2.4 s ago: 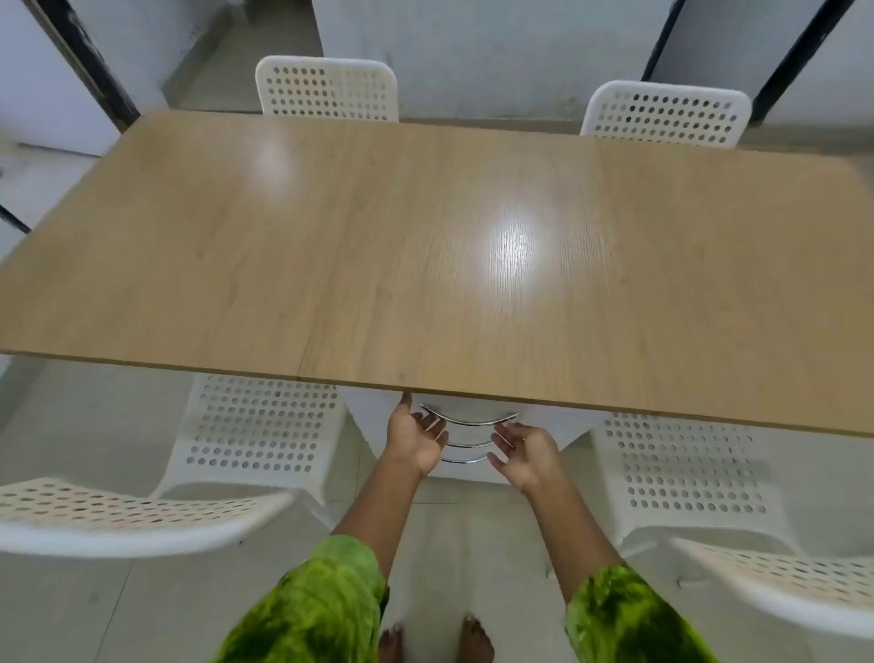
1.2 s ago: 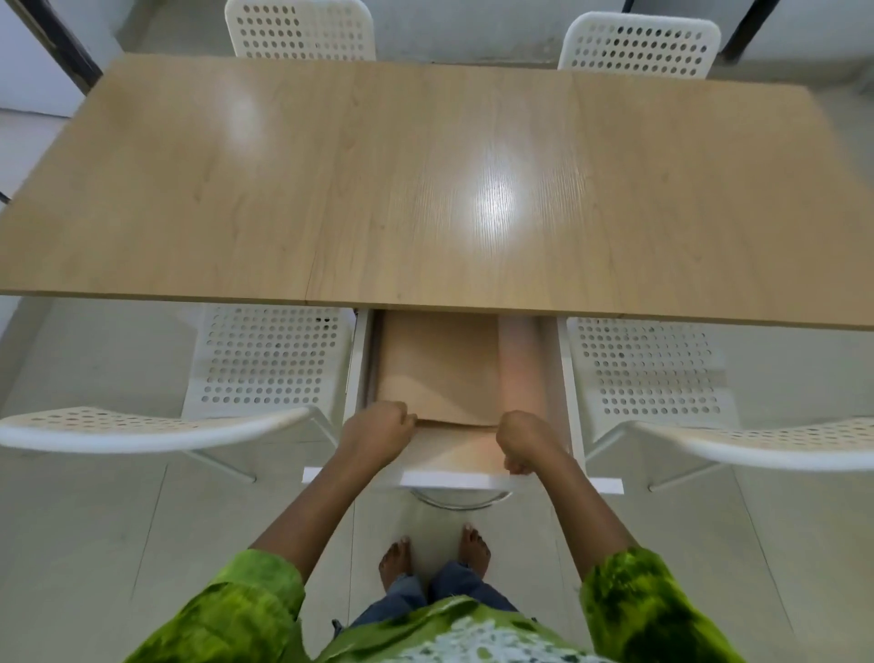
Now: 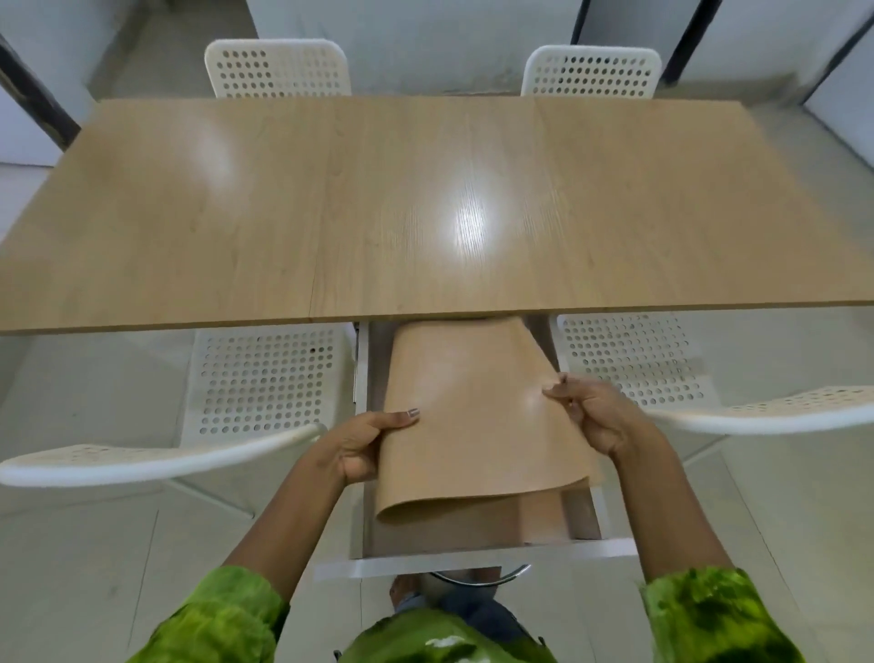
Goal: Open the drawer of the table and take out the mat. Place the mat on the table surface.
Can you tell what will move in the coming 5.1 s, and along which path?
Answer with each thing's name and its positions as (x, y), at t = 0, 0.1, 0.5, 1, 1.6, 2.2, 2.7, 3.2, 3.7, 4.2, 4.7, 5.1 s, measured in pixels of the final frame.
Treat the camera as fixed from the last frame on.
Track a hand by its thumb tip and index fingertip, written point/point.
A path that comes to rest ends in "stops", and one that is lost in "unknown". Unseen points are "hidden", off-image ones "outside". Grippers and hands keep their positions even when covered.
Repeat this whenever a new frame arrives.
tan placemat stack: (478, 417) (488, 398) (490, 332) (430, 242) (432, 251) (415, 263) (425, 247) (426, 242) (434, 230) (376, 234) stops
tan placemat: hidden hidden hidden hidden hidden hidden hidden hidden hidden (431, 214) (427, 209) (427, 236)
left hand: (423, 422)/(427, 423) (426, 411)/(431, 415) (491, 232)/(468, 224) (463, 163)/(426, 148) (342, 231)/(321, 188) (334, 285)/(320, 265) (356, 284)/(352, 274) (375, 277)/(340, 273) (340, 301)/(346, 291) (341, 289)/(346, 287) (365, 261)/(361, 240) (318, 264)/(332, 252)
right hand: (544, 390)/(542, 388) (550, 369)/(544, 362) (505, 248)/(492, 243) (447, 178)/(434, 172) (527, 150)/(503, 145) (498, 232)/(497, 219) (491, 232)/(493, 213) (465, 256)/(463, 237) (375, 327)/(380, 284) (403, 290)/(392, 290) (463, 209)/(458, 228) (532, 207)/(545, 218)

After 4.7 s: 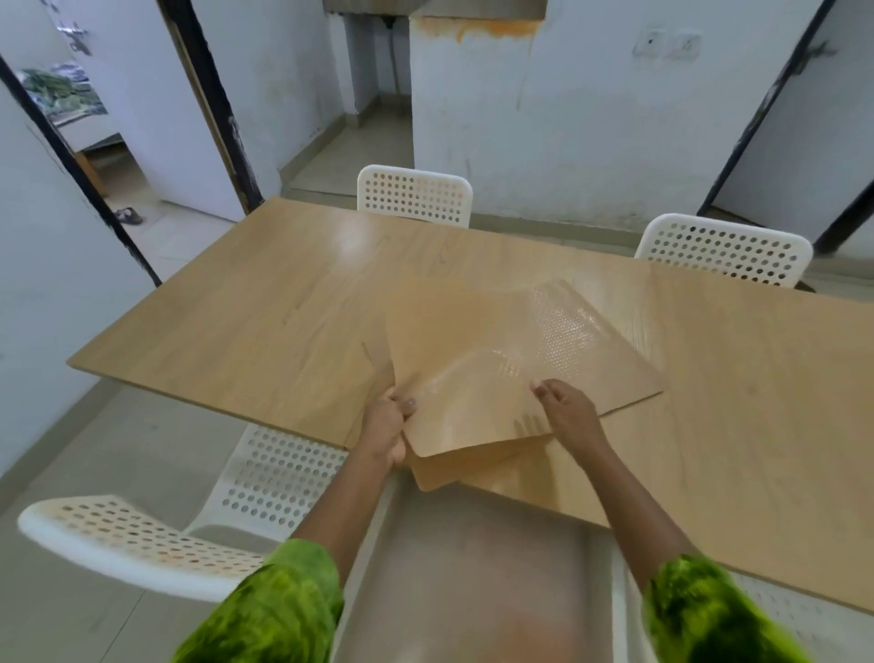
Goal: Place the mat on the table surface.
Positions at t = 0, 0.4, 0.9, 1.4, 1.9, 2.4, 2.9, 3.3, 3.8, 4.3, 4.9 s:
tan placemat: (498, 366) (494, 395) (584, 460) outside outside outside outside outside outside stops
left hand: (416, 408)/(420, 383) (363, 407)/(381, 398) (410, 428)/(435, 434) (728, 488)/(752, 492) (871, 510)/(872, 490) (781, 457)/(794, 447) (746, 467)/(719, 458) (737, 483)/(706, 466) (736, 478)/(699, 459) (864, 448)/(834, 410) (806, 424)/(750, 384)
right hand: (535, 383)/(526, 398) (620, 394)/(636, 406) (797, 492)/(811, 492) outside outside outside outside outside outside (862, 434)/(849, 406) outside

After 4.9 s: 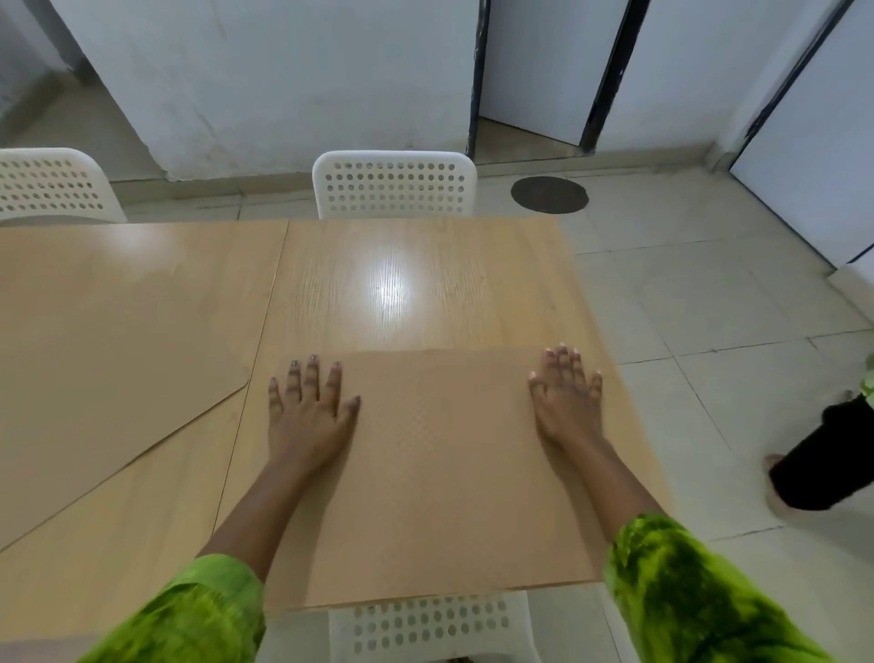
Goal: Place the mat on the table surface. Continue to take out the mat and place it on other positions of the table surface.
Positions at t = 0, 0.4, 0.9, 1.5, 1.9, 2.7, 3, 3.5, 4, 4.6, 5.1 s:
left hand: (355, 398)/(332, 358) (431, 507)/(418, 460) (318, 500)/(301, 445) (226, 547)/(247, 538) outside outside outside outside outside outside outside
right hand: (536, 376)/(552, 347) (447, 492)/(458, 444) (561, 480)/(580, 433) (449, 508)/(420, 490) outside outside outside outside outside outside outside

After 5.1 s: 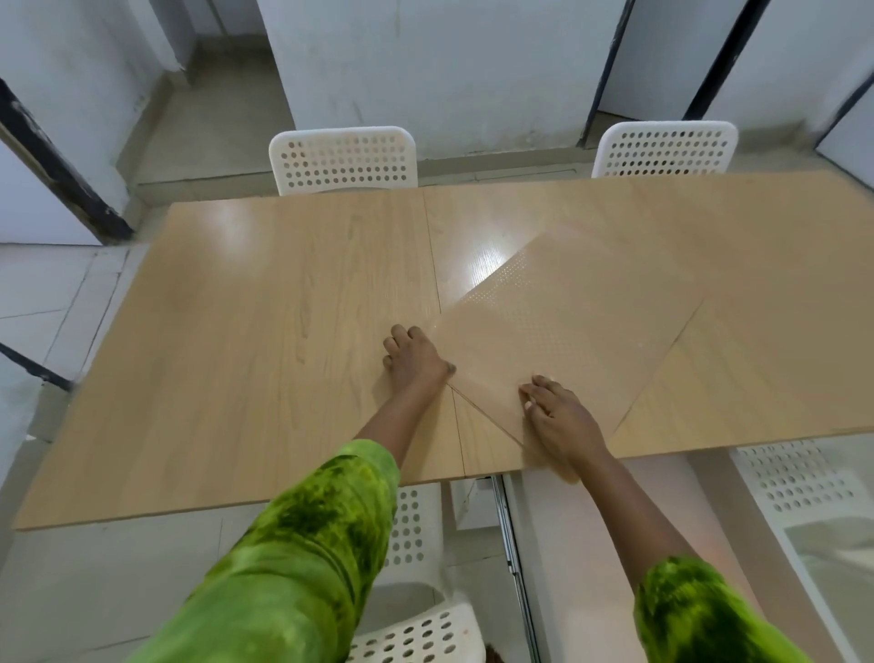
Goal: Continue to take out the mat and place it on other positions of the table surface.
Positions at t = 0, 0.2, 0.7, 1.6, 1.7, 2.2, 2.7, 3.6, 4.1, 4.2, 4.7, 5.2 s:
tan placemat: hidden (570, 338) (535, 324) (346, 391) (288, 389) (227, 396) (234, 400) stops
left hand: (451, 362)/(412, 335) (452, 347)/(442, 328) (487, 351)/(486, 331) (171, 361)/(197, 351) (97, 370)/(123, 339) (80, 430)/(73, 383) (106, 443)/(96, 399) (201, 414)/(183, 377) (252, 347)/(245, 311) (260, 349)/(262, 315) (182, 348)/(186, 318) (249, 414)/(258, 371)
right hand: (531, 399)/(521, 381) (535, 400)/(524, 381) (599, 358)/(584, 345) (529, 364)/(532, 359) (476, 370)/(478, 365) (388, 366)/(373, 361) (397, 395)/(417, 376) (376, 393)/(393, 374) (286, 339)/(300, 318) (267, 334)/(281, 311) (353, 324)/(378, 299) (299, 358)/(327, 327)

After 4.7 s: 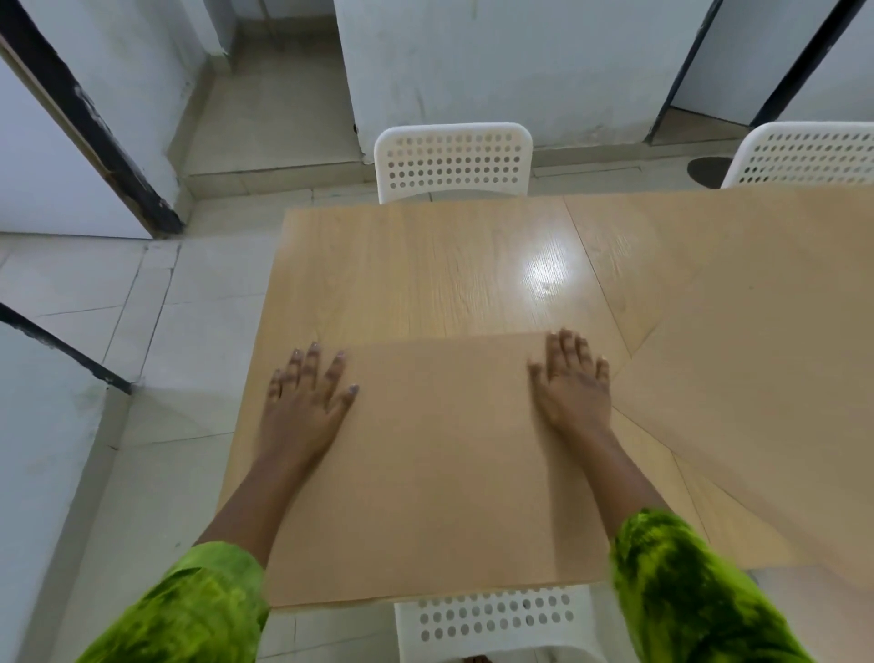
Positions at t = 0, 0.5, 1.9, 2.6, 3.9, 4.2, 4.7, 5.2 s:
tan placemat stack: (772, 390) (772, 390) (772, 390) (764, 381) (646, 207) stops
tan placemat: hidden hidden hidden hidden (856, 391) (830, 383) (747, 363) (403, 453)
left hand: (352, 390)/(338, 349) (462, 484)/(448, 423) (519, 455)/(484, 407) (752, 445)/(723, 428) (793, 406)/(746, 357) (772, 421)/(784, 399) (600, 394)/(644, 376) (141, 495)/(171, 467)
right hand: (534, 362)/(555, 331) (501, 410)/(517, 369) (662, 461)/(664, 422) (776, 510)/(770, 448) (808, 498)/(783, 453) (873, 460)/(837, 439) outside (646, 409)/(665, 422)

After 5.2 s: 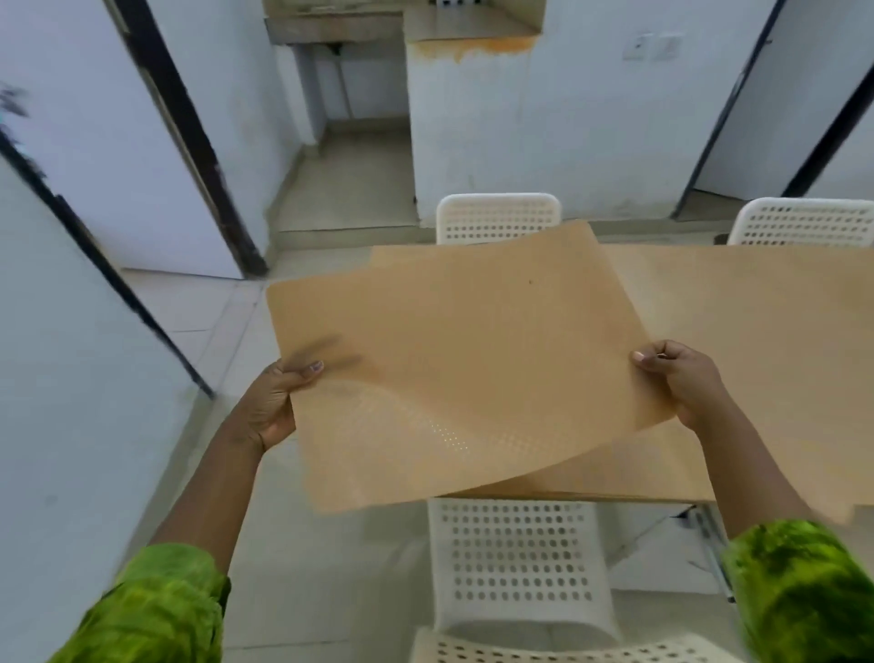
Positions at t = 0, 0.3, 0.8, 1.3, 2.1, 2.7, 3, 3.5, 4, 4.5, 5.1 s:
tan placemat: (471, 362) (303, 389) (248, 316) (272, 243) (402, 186) (462, 178) (476, 187) (486, 225) (471, 255) (471, 265) (476, 269)
left hand: (325, 366)/(347, 347) (134, 394)/(151, 364) (111, 312)/(116, 290) (185, 218)/(191, 204) (367, 141)/(374, 131) (470, 132)/(477, 125) (509, 143)/(513, 138) (565, 188)/(576, 193) (556, 239)/(566, 250) (560, 252)/(572, 263) (557, 259)/(575, 270)
right hand: (632, 358)/(642, 360) (470, 368)/(470, 370) (385, 317)/(383, 316) (375, 267)/(369, 264) (458, 239)/(446, 227) (468, 235)/(463, 228) (448, 243)/(443, 235) (412, 263)/(409, 255) (389, 257)/(386, 267) (387, 261)/(385, 271) (387, 261)/(376, 273)

